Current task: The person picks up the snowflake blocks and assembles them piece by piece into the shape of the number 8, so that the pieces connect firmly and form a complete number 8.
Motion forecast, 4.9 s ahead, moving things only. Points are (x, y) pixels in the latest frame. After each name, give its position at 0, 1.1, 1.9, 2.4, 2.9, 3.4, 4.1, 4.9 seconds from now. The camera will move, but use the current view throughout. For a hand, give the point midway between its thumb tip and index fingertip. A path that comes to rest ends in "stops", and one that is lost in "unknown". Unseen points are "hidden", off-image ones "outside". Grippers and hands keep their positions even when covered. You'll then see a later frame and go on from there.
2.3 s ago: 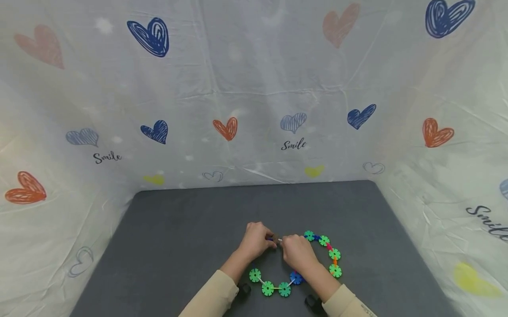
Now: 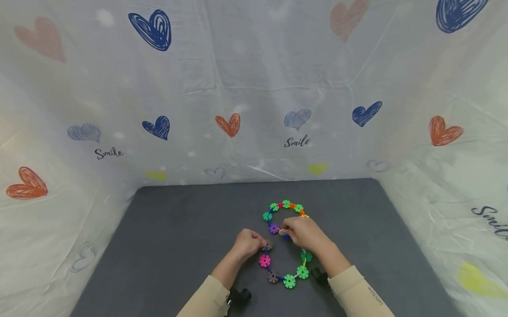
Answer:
left hand: (264, 244) (266, 245) (269, 244) (274, 240) stops

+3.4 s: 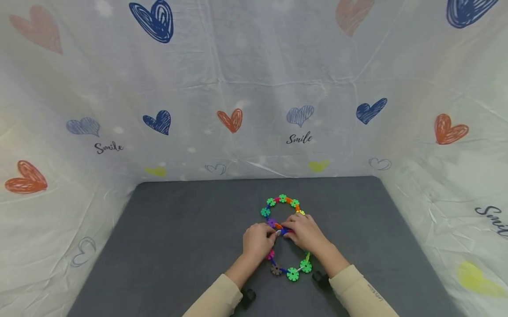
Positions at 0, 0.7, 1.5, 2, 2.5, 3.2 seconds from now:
right hand: (281, 232) (281, 233) (282, 236) (269, 232) (268, 231) unknown

